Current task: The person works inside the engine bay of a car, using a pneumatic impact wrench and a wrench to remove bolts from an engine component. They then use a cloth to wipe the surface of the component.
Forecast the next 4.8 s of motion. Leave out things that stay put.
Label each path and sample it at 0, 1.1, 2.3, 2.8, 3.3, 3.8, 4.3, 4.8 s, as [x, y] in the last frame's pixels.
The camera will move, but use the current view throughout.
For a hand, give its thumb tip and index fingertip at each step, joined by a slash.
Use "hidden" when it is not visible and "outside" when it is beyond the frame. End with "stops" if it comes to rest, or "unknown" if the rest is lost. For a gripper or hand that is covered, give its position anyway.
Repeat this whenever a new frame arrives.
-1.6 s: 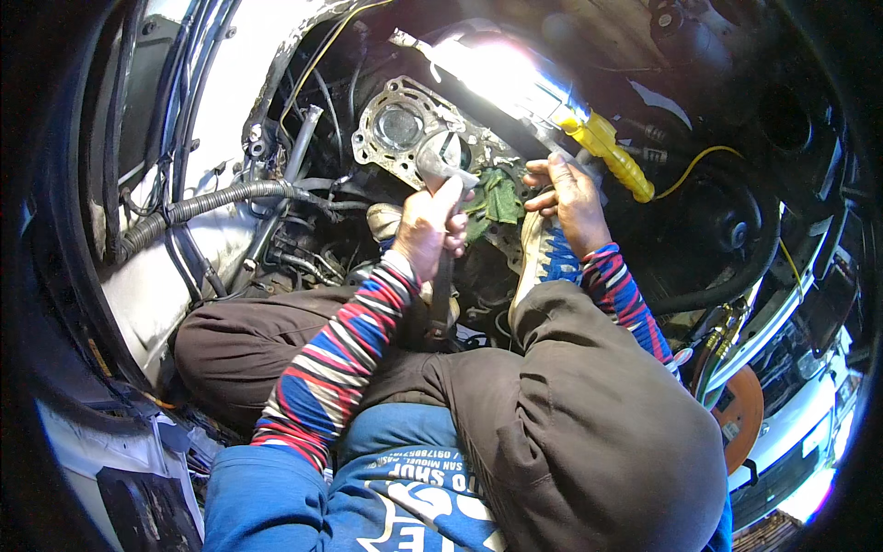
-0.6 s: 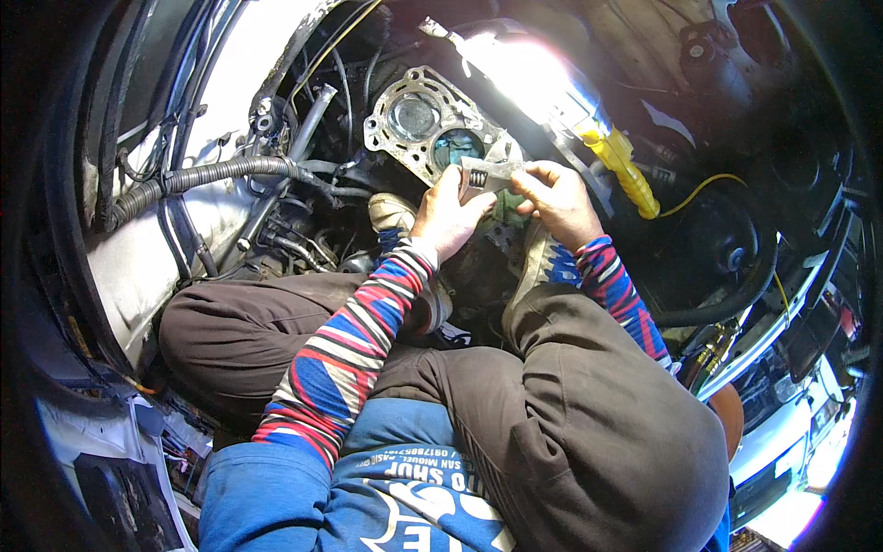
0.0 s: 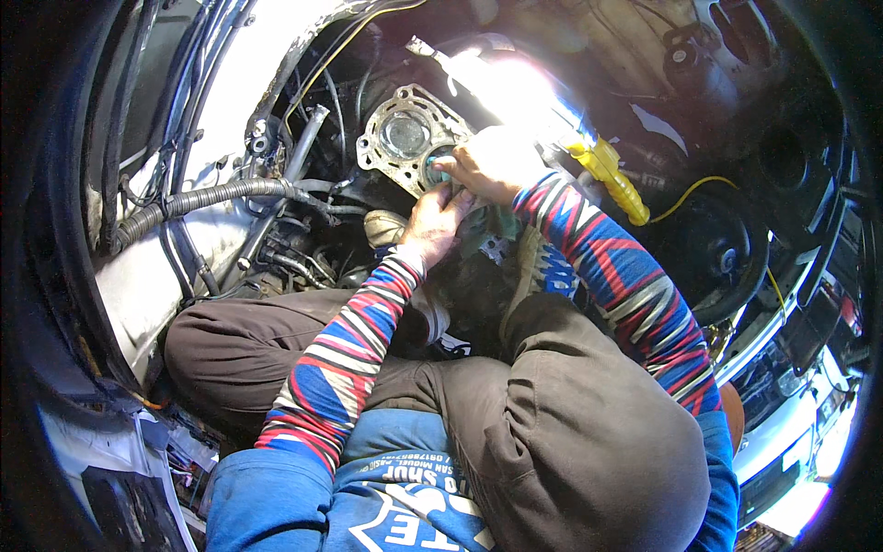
large adjustable wrench: [458, 190] [438, 169] [414, 175] [450, 239] [475, 229] [468, 228] [462, 209] [449, 185]
threaded metal bolt: hidden hidden [494, 157] [501, 166] [497, 180] [496, 182] hidden hidden
left hand: [473, 190]/[466, 190] [460, 180]/[454, 175] [443, 180]/[445, 156] [472, 206]/[473, 213] [496, 206]/[498, 214] [490, 207]/[486, 216] [481, 203]/[475, 189] [464, 191]/[463, 179]
right hand: [438, 169]/[470, 167] [463, 155]/[461, 141] [512, 175]/[496, 159] [513, 181]/[509, 164] [506, 172]/[496, 167] [502, 168]/[493, 170] [449, 169]/[454, 157] [462, 155]/[456, 132]

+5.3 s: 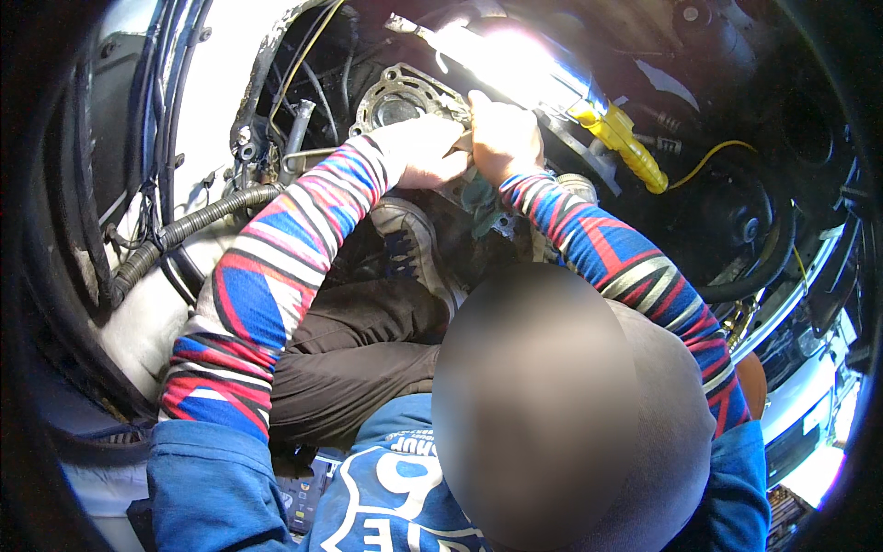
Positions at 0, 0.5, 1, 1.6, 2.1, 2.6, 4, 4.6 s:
large adjustable wrench: [414, 145] [425, 156] [480, 216] [498, 203] [494, 193] [479, 190] [440, 149] [412, 163]
threaded metal bolt: hidden [500, 153] [501, 141] hidden hidden hidden hidden [495, 132]
left hand: [466, 158]/[455, 148] [473, 175]/[463, 147] [506, 185]/[504, 202] [518, 169]/[517, 172] [510, 177]/[515, 183] [501, 180]/[501, 179] [473, 166]/[466, 160] [468, 162]/[460, 168]
right hand: [477, 119]/[475, 100] [511, 134]/[492, 129] [523, 142]/[500, 131] [484, 133]/[488, 128] [437, 147]/[475, 148] [450, 132]/[469, 134] [480, 114]/[497, 101] [527, 143]/[508, 137]

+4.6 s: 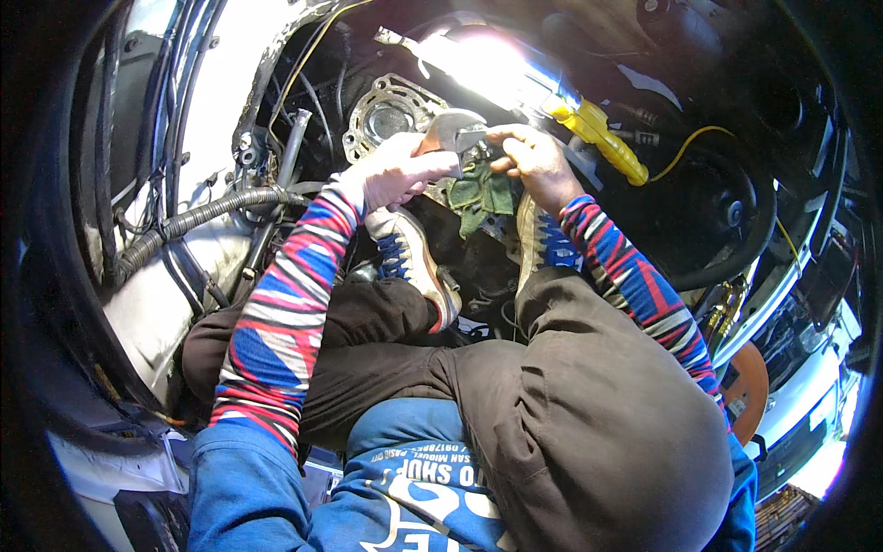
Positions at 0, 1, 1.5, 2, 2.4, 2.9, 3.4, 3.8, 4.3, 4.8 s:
large adjustable wrench: [400, 164] [485, 200] [485, 202] [469, 195] [453, 182] [442, 176] [424, 165] [424, 171] [449, 227] [460, 237]
threaded metal bolt: [479, 135] hidden hidden hidden hidden hidden hidden [490, 152] [498, 153] [498, 163]
left hand: [452, 162]/[445, 169] [498, 168]/[504, 178] [500, 170]/[503, 181] [490, 183]/[495, 192] [476, 180]/[478, 179] [462, 178]/[466, 172] [458, 172]/[456, 167] [464, 185]/[458, 173] [469, 190]/[470, 213] [470, 216]/[453, 202]
right hand: [509, 145]/[492, 140] [488, 134]/[480, 131] [427, 156]/[463, 149] [436, 142]/[455, 139] [458, 140]/[457, 121] [465, 120]/[469, 116] [478, 124]/[480, 105] [500, 117]/[477, 133] [529, 139]/[510, 145] [509, 172]/[502, 184]

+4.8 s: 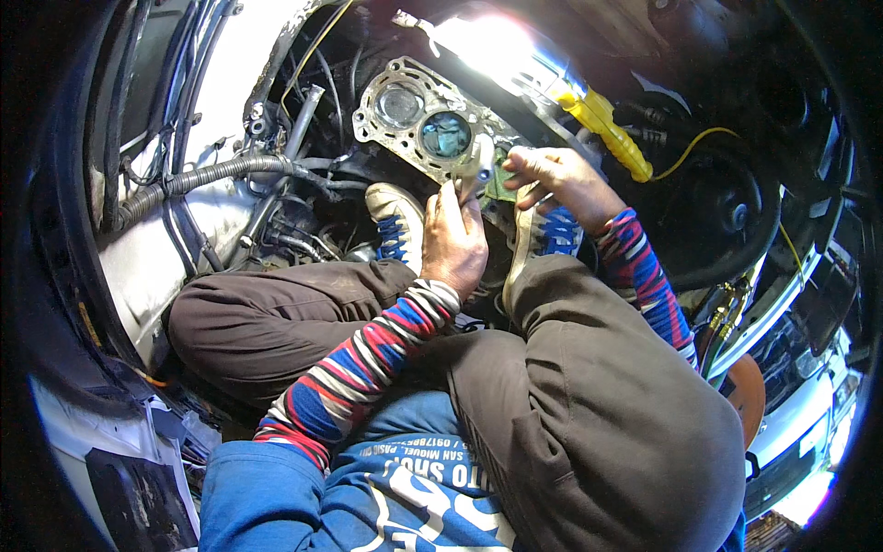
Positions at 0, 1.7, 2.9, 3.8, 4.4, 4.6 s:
large adjustable wrench: [461, 221] [455, 180] [442, 145] [422, 155] [464, 191] [458, 186]
threaded metal bolt: [504, 148] hidden hidden hidden [492, 130] hidden
left hand: [472, 200]/[456, 185] [475, 162]/[469, 163] [462, 146]/[450, 146] [445, 155]/[435, 132] [483, 174]/[481, 184] [477, 167]/[475, 175]
right hand: [514, 156]/[506, 170] [432, 145]/[460, 134] [471, 117]/[473, 103] [526, 115]/[493, 133] [487, 115]/[483, 106] [453, 113]/[462, 119]

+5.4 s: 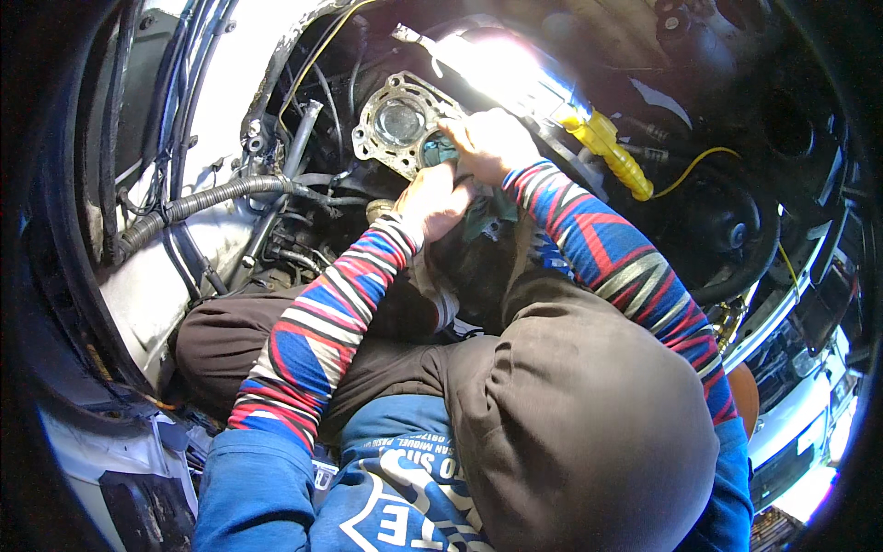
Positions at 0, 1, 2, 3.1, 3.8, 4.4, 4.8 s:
large adjustable wrench: [453, 182] [399, 141] [459, 211] [446, 181] [437, 164] [392, 140] [394, 141]
left hand: [468, 184]/[461, 172] [465, 164]/[450, 155] [473, 200]/[470, 202] [464, 180]/[459, 177] [460, 158]/[437, 168] [457, 144]/[457, 138] [453, 163]/[441, 137]
right hand: [454, 148]/[449, 130] [470, 117]/[477, 118] [502, 142]/[499, 146] [436, 147]/[452, 140] [455, 137]/[448, 117] [469, 128]/[476, 105] [490, 113]/[481, 123]

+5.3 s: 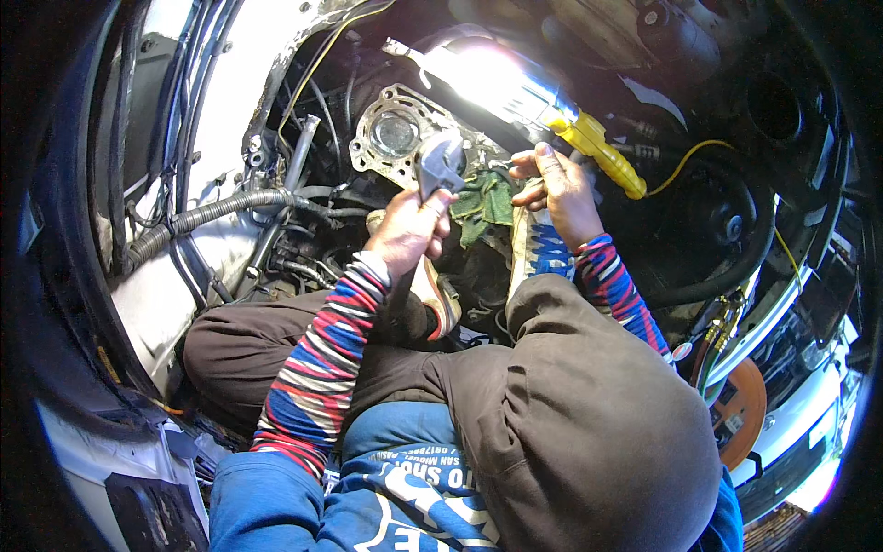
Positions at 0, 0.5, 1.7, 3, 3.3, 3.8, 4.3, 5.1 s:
large adjustable wrench: [418, 225] [454, 218] [440, 175] [409, 216] [424, 213] [416, 199] [395, 193] [404, 167]
threaded metal bolt: [505, 164] hidden hidden [480, 146] [482, 148] [480, 151] [568, 170] [514, 178]
left hand: [447, 193]/[450, 202] [476, 200]/[478, 197] [457, 185]/[458, 178] [455, 178]/[445, 197] [464, 187]/[456, 196] [448, 178]/[438, 175] [408, 154]/[405, 165] [501, 181]/[514, 198]
right hand: [544, 143]/[518, 160] [481, 141]/[478, 137] [462, 139]/[461, 123] [501, 155]/[489, 146] [489, 161]/[489, 143] [483, 163]/[482, 152] [555, 173]/[552, 163] [525, 193]/[523, 178]

